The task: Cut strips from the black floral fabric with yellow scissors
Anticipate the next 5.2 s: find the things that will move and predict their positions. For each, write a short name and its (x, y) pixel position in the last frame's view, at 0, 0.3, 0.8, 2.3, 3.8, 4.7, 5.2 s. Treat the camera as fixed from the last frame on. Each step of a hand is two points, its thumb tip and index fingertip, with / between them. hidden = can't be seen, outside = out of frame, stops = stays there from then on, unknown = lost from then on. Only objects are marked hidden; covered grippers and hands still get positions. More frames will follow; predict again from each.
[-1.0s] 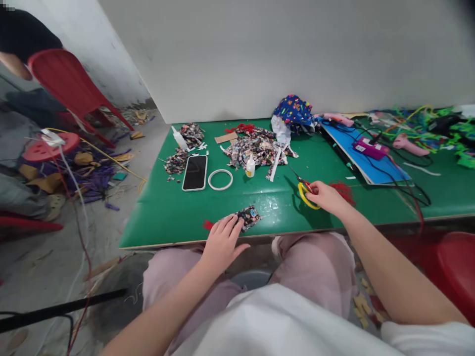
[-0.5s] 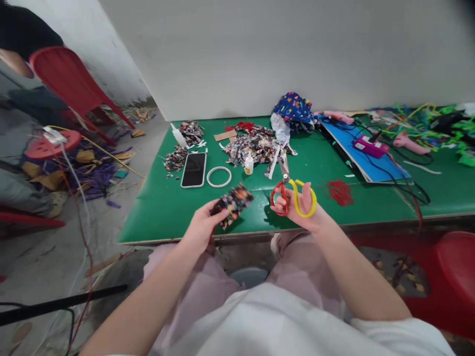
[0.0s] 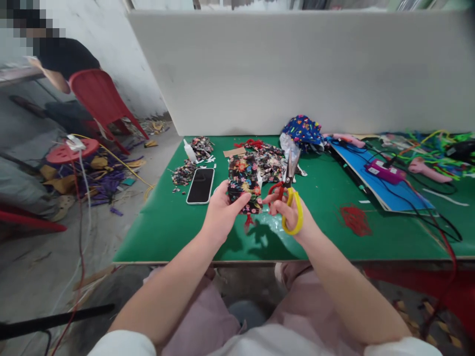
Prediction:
black floral fabric: (243, 184) (253, 178) (260, 191) (260, 213) (258, 191) (206, 186) hidden
scissors with yellow and red handles: (288, 193) (278, 191) (286, 187) (287, 188) (288, 191) (265, 212) (268, 216)
left hand: (252, 193)/(244, 180) (254, 190)/(250, 184) (264, 209)/(246, 178) (266, 211)/(260, 187) (234, 186)/(238, 186) (225, 193)/(225, 190) unknown
right hand: (272, 201)/(275, 195) (256, 200)/(269, 191) (265, 194)/(278, 185) (267, 195)/(278, 188) (269, 199)/(278, 190) (251, 227)/(255, 209) (261, 230)/(258, 223)

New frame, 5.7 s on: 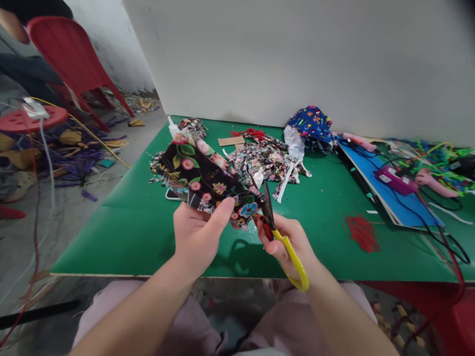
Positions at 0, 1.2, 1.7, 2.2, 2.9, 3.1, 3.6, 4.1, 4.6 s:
black floral fabric: hidden (228, 180) (204, 173) (209, 172) (212, 173) (200, 167) (205, 170) (210, 172) (211, 172)
scissors with yellow and red handles: (275, 231) (291, 205) (273, 230) (273, 233) (272, 230) (271, 225) (273, 217) (289, 205) (282, 210)
right hand: (269, 252)/(262, 241) (278, 216)/(270, 202) (268, 259)/(259, 237) (266, 261)/(265, 242) (266, 260)/(263, 239) (267, 261)/(259, 226) (253, 233)/(266, 220) (271, 220)/(284, 195) (265, 235)/(268, 200)

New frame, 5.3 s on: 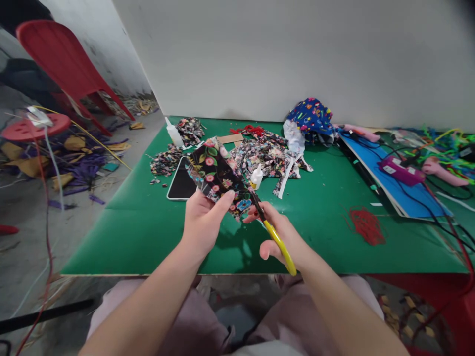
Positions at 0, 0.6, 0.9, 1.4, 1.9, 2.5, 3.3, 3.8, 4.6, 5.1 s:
black floral fabric: (218, 178) (222, 179) (222, 179) (220, 178) (211, 170) (217, 177) (220, 177) (217, 176) (210, 174) (219, 178)
left hand: (233, 192)/(227, 185) (236, 193)/(230, 185) (236, 192)/(231, 186) (235, 190)/(230, 187) (226, 186)/(220, 179) (231, 190)/(226, 184) (234, 191)/(227, 186) (231, 189)/(226, 182) (228, 189)/(222, 185) (234, 192)/(228, 183)
right hand: (266, 261)/(251, 213) (272, 258)/(252, 219) (268, 253)/(253, 221) (265, 249)/(257, 224) (250, 266)/(255, 214) (262, 257)/(254, 221) (264, 245)/(255, 224) (259, 242)/(256, 226) (265, 259)/(252, 222) (273, 255)/(253, 225)

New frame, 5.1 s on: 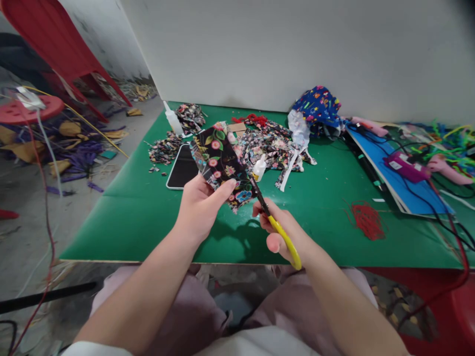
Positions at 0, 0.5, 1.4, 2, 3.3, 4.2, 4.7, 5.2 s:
black floral fabric: (221, 166) (224, 167) (225, 167) (224, 168) (234, 174) stops
left hand: (236, 181)/(231, 172) (238, 181)/(233, 173) (238, 180)/(234, 171) (237, 181)/(233, 171) (243, 185)/(239, 180) (244, 185)/(239, 180) (245, 188)/(240, 185) (245, 188)/(240, 184)
right hand: (276, 247)/(255, 216) (274, 244)/(256, 217) (262, 231)/(255, 222) (272, 249)/(252, 214) (268, 235)/(251, 217) (263, 229)/(248, 215) (272, 231)/(249, 216) unknown

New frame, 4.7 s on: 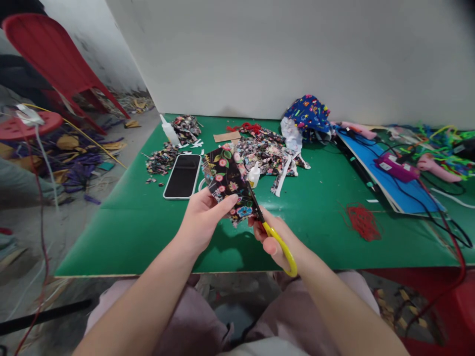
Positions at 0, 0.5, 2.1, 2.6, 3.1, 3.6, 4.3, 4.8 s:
left hand: (239, 196)/(234, 193) (238, 196)/(234, 192) (235, 196)/(230, 184) (236, 197)/(232, 185) (239, 199)/(234, 188) stops

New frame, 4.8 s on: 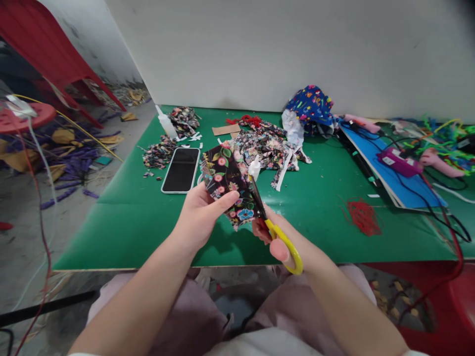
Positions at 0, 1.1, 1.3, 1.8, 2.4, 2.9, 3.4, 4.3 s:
black floral fabric: (229, 183) (233, 186) (233, 186) (233, 190) (229, 192) (235, 197) stops
right hand: (284, 244)/(247, 223) (274, 239)/(250, 222) (271, 235)/(247, 220) (263, 232)/(244, 220) (276, 253)/(243, 221) (278, 250)/(245, 223) (274, 250)/(241, 223) (267, 240)/(241, 225)

